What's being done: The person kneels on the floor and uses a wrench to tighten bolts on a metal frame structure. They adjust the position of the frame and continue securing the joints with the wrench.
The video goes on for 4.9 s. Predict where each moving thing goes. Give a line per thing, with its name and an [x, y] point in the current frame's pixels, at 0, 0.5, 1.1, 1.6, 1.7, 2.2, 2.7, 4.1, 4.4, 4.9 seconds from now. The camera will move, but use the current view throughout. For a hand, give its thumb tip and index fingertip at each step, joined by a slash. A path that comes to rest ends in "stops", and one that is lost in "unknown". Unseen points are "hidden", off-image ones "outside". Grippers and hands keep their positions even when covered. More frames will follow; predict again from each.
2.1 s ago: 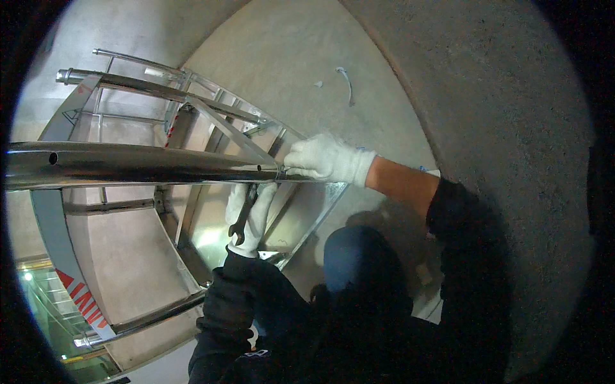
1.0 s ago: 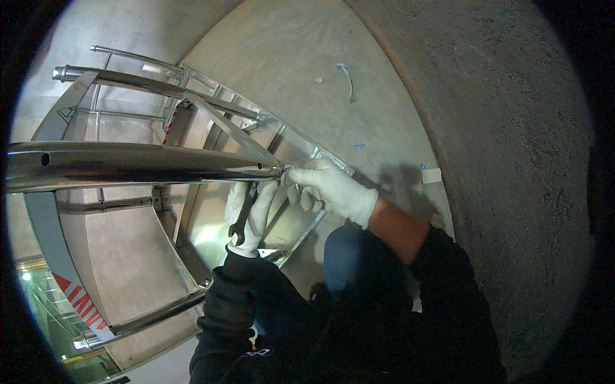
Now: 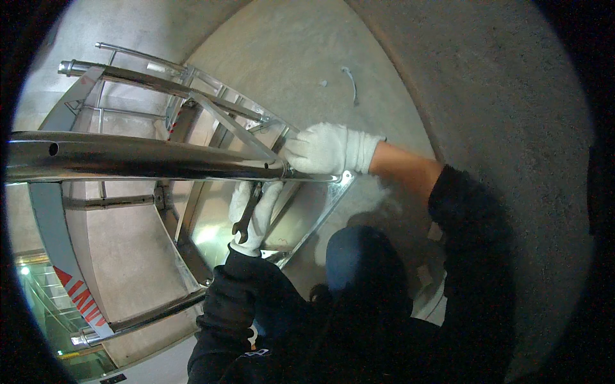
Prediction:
right hand: [302, 165]/[292, 156] [302, 174]/[303, 181] [294, 177]/[292, 184] [296, 177]/[295, 183] [297, 176]/[298, 181] [279, 158]/[269, 148] [302, 174]/[304, 183] [312, 169]/[306, 160] [283, 143]/[275, 131] [316, 164]/[312, 164]

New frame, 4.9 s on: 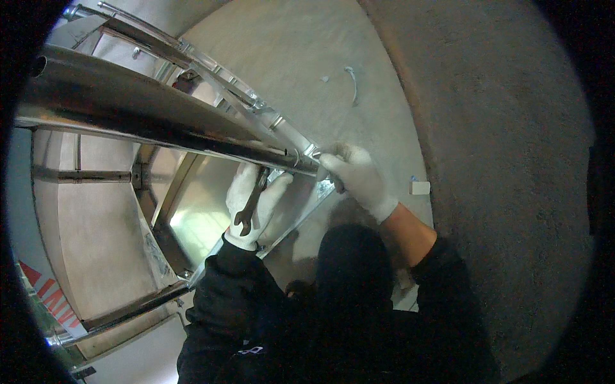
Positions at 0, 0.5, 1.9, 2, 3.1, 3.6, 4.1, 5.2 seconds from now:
dark open-end wrench: [253, 201] [253, 199] [248, 201] [246, 201] [248, 200] [261, 191] [264, 189] [254, 194]
small silver hex key: [316, 158] [308, 160] hidden hidden [309, 141] hidden hidden hidden
right hand: [325, 158]/[319, 158] [312, 158]/[310, 164] [311, 162]/[303, 154] [311, 163]/[304, 155] [303, 151]/[298, 129] [310, 170]/[310, 167] [306, 175]/[305, 163] [306, 138]/[308, 132]

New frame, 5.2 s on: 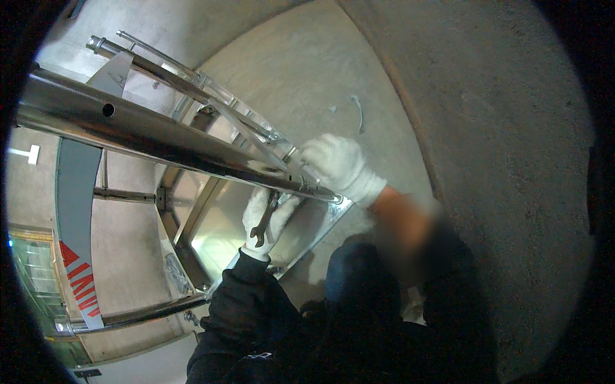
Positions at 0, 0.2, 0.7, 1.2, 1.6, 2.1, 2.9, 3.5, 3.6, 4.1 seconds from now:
dark open-end wrench: [265, 217] [265, 216] [267, 216] [269, 212] [251, 195] [276, 177] [277, 175] [281, 170] stops
small silver hex key: hidden hidden [310, 183] [316, 181] [315, 179] [320, 174] stops
left hand: [292, 201]/[284, 187] [294, 201]/[284, 186] [295, 200]/[283, 183] [295, 197]/[286, 183] [266, 184]/[272, 177] [282, 180]/[287, 181] [285, 178]/[290, 180] [286, 173]/[292, 177] stops
right hand: [308, 166]/[310, 161] [322, 175]/[322, 172] [314, 187]/[311, 182] [309, 187]/[309, 177] [314, 186]/[316, 174] [318, 180]/[325, 175] [317, 181]/[320, 173] [321, 179]/[323, 170] stops

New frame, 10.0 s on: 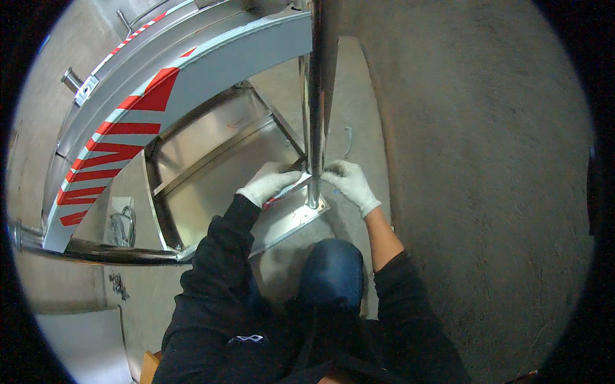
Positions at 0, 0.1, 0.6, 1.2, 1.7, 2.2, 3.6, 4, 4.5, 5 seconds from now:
left hand: [300, 176]/[295, 179] [299, 174]/[293, 179] [298, 173]/[292, 180] [294, 163]/[290, 161] stops

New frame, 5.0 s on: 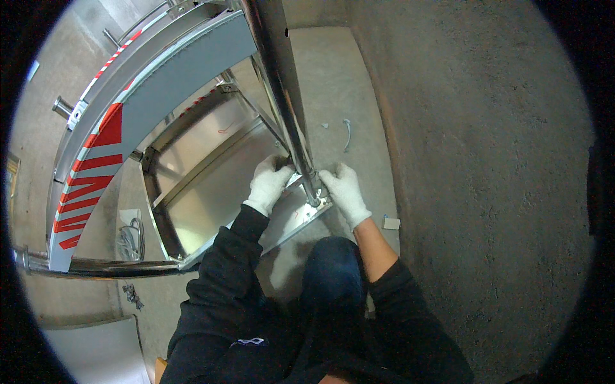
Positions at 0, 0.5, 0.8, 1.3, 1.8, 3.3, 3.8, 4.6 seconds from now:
right hand: [323, 171]/[323, 174] [320, 170]/[322, 172] [322, 172]/[321, 175] [321, 173]/[316, 177] [320, 176]/[318, 169] [324, 175]/[319, 176] [317, 174]/[316, 176] [331, 167]/[332, 165]

